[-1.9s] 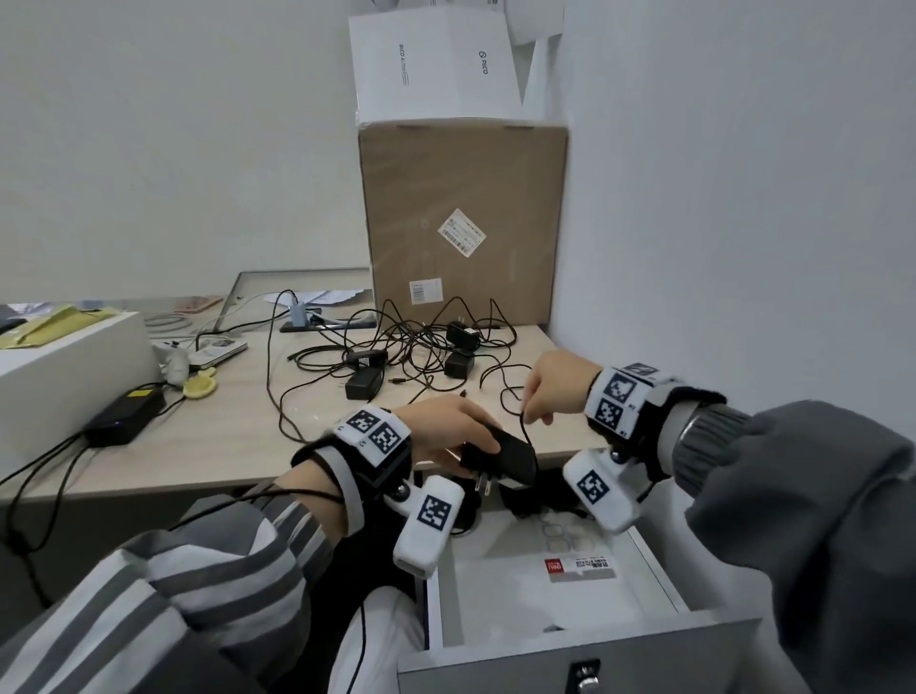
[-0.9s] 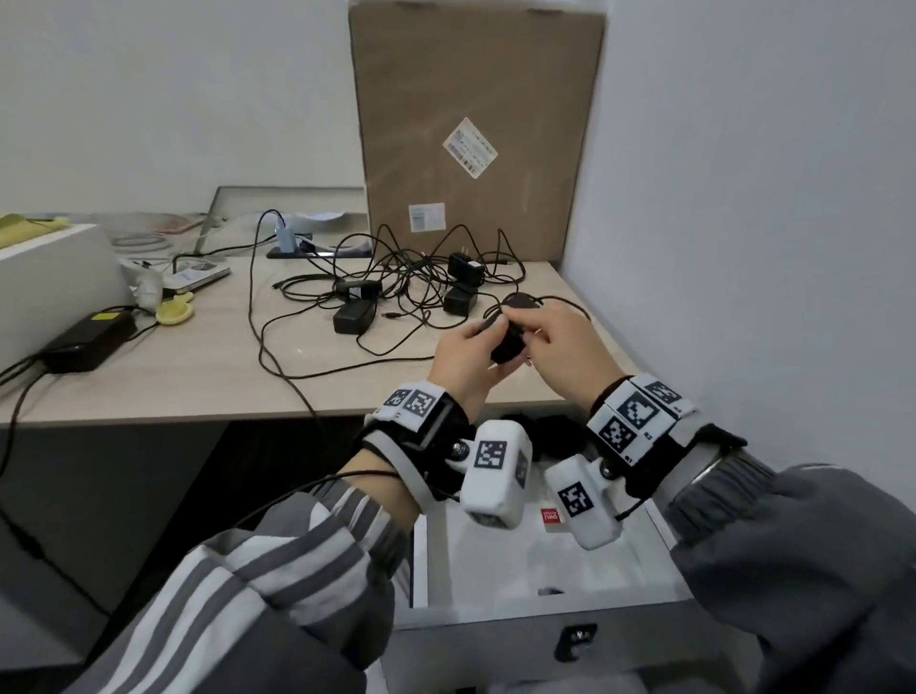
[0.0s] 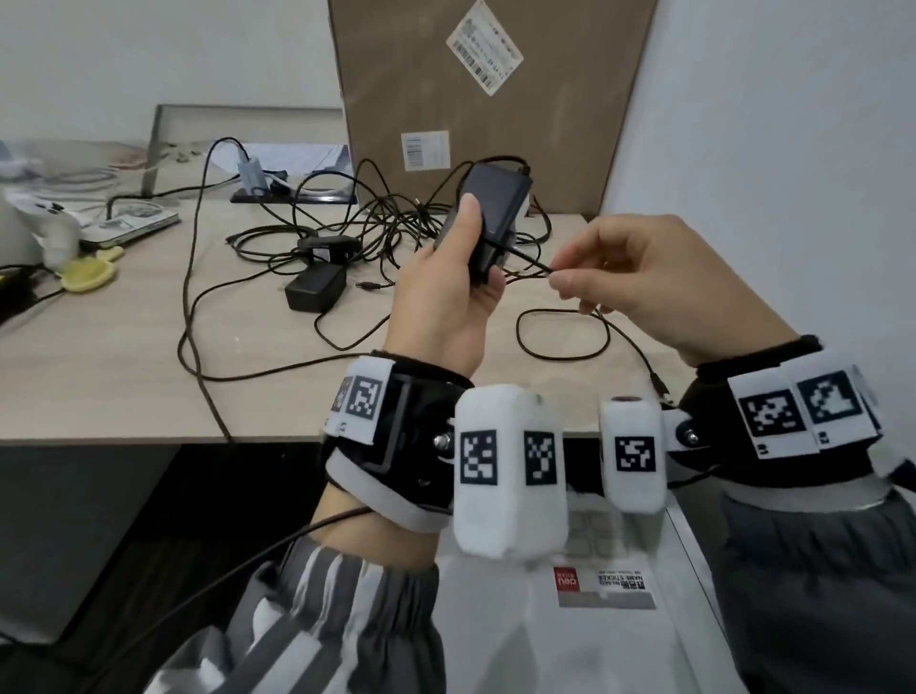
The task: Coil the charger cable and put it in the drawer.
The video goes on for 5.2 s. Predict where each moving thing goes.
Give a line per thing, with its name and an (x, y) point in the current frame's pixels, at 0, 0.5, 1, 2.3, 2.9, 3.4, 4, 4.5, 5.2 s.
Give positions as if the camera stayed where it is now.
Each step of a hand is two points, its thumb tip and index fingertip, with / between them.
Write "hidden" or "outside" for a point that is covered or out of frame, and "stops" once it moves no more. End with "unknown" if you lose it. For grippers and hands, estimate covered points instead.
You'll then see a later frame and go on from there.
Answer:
black charger with cable: (487, 217) (526, 255) (547, 422) (432, 291) (486, 333) (475, 364) (401, 275) (376, 265) (482, 387)
left hand: (473, 202)/(490, 222) (491, 231)/(520, 257) (561, 412)/(552, 403) (398, 304)/(419, 289) (434, 308)/(467, 323) (457, 322)/(455, 325) (347, 270)/(380, 278) (327, 264)/(363, 270) (461, 349)/(476, 361)
right hand: (550, 278)/(554, 271) (541, 303)/(578, 331) (567, 403)/(572, 403) (472, 358)/(476, 363) (502, 360)/(535, 370) (498, 320)/(491, 336) (488, 350)/(479, 379) (463, 385)/(456, 412) (507, 376)/(531, 396)

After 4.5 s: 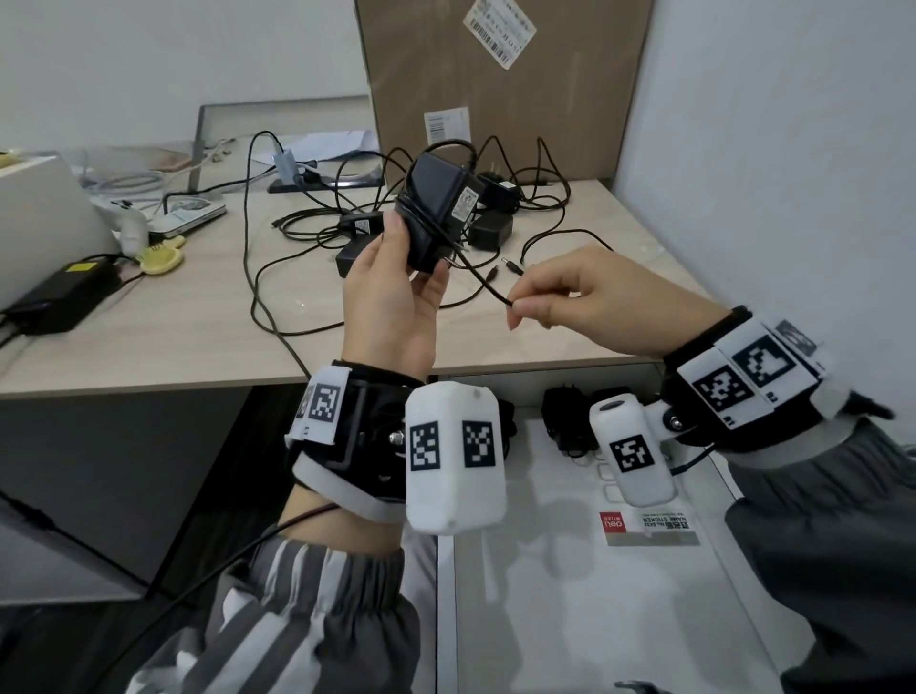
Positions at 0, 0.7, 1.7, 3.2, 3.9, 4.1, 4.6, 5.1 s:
black charger with cable: (435, 209) (526, 312) (454, 213) (514, 250) (553, 293) (580, 323) (574, 391) (564, 432)
left hand: (393, 214)/(421, 219) (509, 277)/(522, 286) (410, 214)/(424, 218) (483, 240)/(511, 253) (510, 273)/(546, 294) (554, 292)/(584, 302) (586, 379)/(583, 393) (555, 390)/(561, 439)
right hand: (512, 306)/(508, 327) (546, 305)/(568, 319) (511, 282)/(503, 295) (511, 276)/(515, 229) (550, 311)/(542, 274) (570, 320)/(565, 312) (559, 341)/(563, 408) (552, 372)/(550, 394)

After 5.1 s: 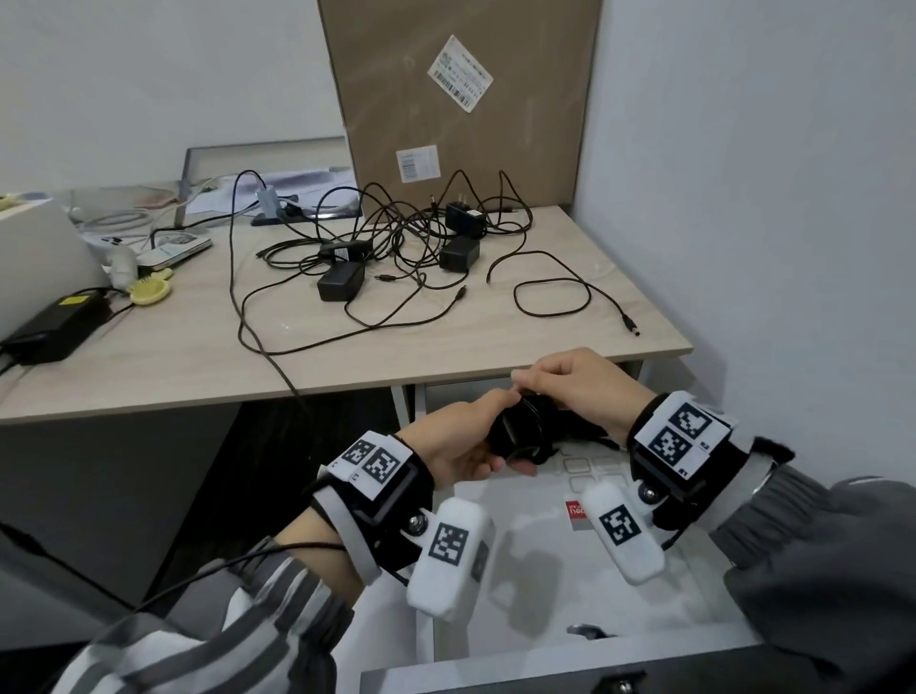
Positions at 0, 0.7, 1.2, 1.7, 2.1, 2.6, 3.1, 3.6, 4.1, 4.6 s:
black charger with cable: (524, 426) (499, 408) (498, 405) (528, 418) (530, 424) (520, 422) (506, 428) (509, 419) (522, 413) (523, 409)
coiled black charger bundle: hidden hidden hidden (461, 437) (460, 414) (459, 408) (450, 401) hidden hidden hidden
left hand: (514, 390)/(524, 434) (484, 364)/(493, 426) (474, 361)/(487, 413) (475, 420)/(482, 433) (482, 447)/(487, 457) (480, 446)/(472, 461) (509, 471)/(491, 401) (518, 450)/(502, 395) (513, 453)/(505, 417) (511, 433)/(501, 426)
right hand: (509, 372)/(510, 393) (503, 441)/(484, 374) (493, 439)/(487, 366) (516, 432)/(518, 435) (517, 430)/(522, 440) (502, 417)/(507, 426) (494, 422)/(501, 439) (501, 410)/(502, 440) (544, 406)/(526, 399) (528, 423)/(523, 419)

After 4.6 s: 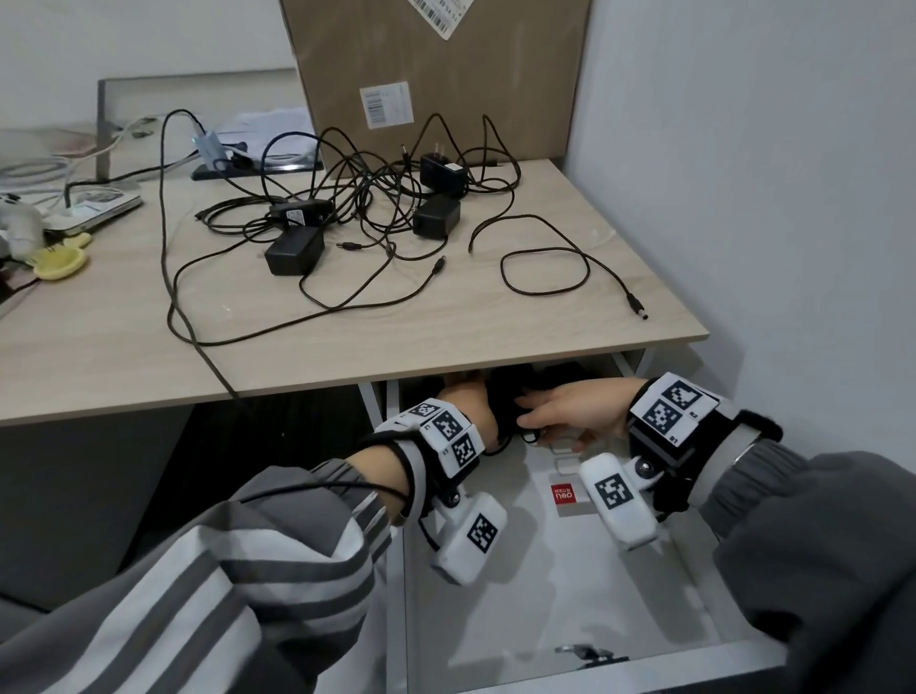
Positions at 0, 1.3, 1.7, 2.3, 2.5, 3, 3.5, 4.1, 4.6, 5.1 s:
black charger with cable: (511, 403) (490, 423) (488, 421) (483, 416) (483, 416) (486, 407) (483, 410) (482, 420) stops
black charger with cable: (295, 250) (295, 250) (295, 250) (295, 250) (295, 250) (295, 250) (295, 250) (295, 250) (295, 250) (298, 231)
left hand: (497, 429)/(486, 419) (447, 428)/(447, 390) unknown
right hand: (517, 421)/(510, 413) (494, 448)/(508, 466) (489, 457)/(498, 456) (486, 442)/(499, 443) (488, 446)/(501, 448) (493, 419)/(483, 420) (503, 418)/(508, 424) (543, 312)/(541, 324) (566, 278)/(573, 274) (495, 299)/(514, 283)

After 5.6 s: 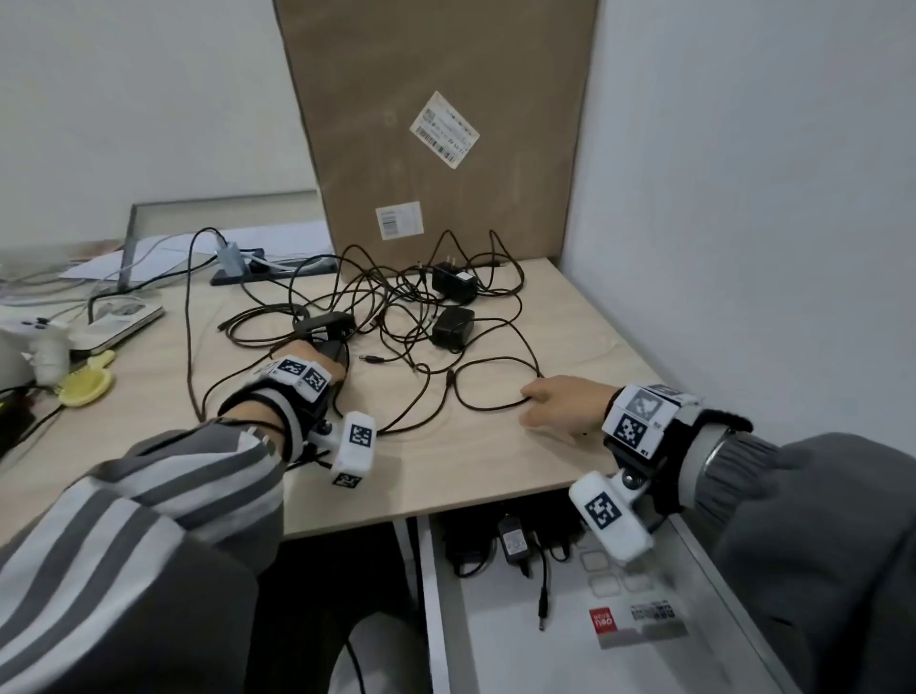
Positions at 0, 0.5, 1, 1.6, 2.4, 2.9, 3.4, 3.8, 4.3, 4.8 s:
black charger with cable: (329, 352) (329, 308) (398, 302) (405, 308) (456, 443) (376, 354) (446, 392) (437, 429) (426, 359) (478, 530)
left hand: (343, 366)/(318, 368) (307, 274)/(316, 307) (343, 302)/(416, 314) (358, 315)/(409, 324) (427, 415)/(418, 447) (333, 355)/(377, 373) (408, 366)/(421, 414) (416, 395)/(391, 418) (377, 338)/(416, 382) (487, 476)/(456, 502)
right hand: (522, 412)/(530, 394) (502, 367)/(503, 338) (527, 326)/(490, 341) (532, 383)/(523, 413) (429, 402)/(460, 407) (422, 417)/(417, 437) (458, 456)/(491, 452) (444, 368)/(450, 394) (440, 446)/(433, 487) (470, 471)/(506, 498)

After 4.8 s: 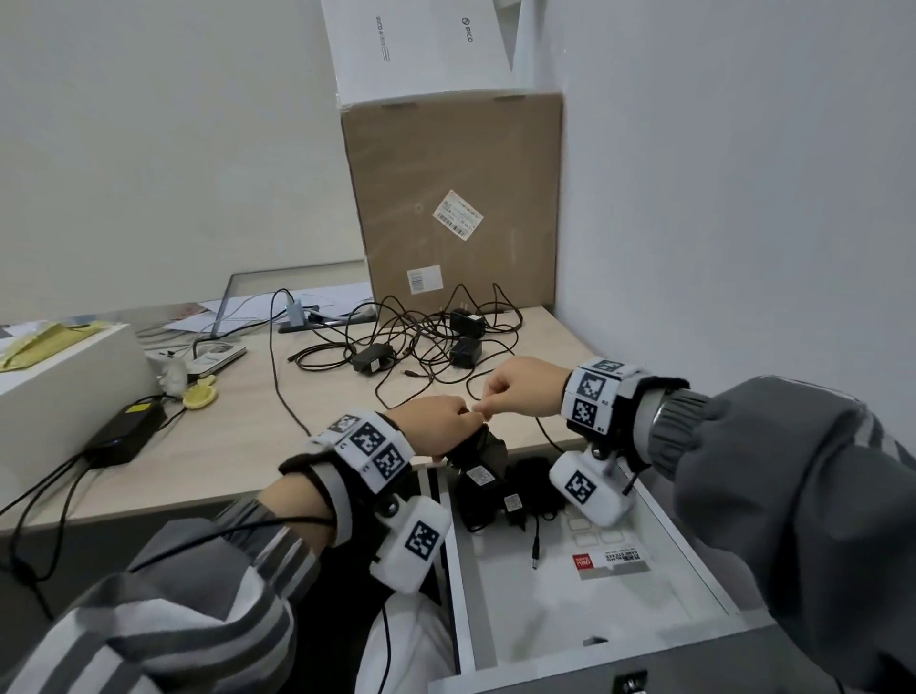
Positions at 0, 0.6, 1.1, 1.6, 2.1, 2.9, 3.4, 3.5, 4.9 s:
black charger with cable: (478, 456) (437, 367) (447, 363) (451, 410) (466, 395) (470, 377) (508, 473) (505, 476) (604, 530)
left hand: (480, 408)/(463, 433) (403, 358)/(416, 378) (418, 350)/(441, 367) (432, 376)/(407, 383) (453, 365)/(460, 391) (444, 365)/(473, 381) (504, 435)/(506, 456) (501, 432)/(504, 452) (610, 504)/(597, 521)
right hand: (471, 408)/(492, 419) (457, 394)/(433, 383) (466, 401)/(459, 404) (470, 377)/(469, 392) (485, 421)/(506, 437) (480, 418)/(494, 428) (524, 477)/(508, 482) (522, 450)/(503, 469) (600, 427)/(599, 428)

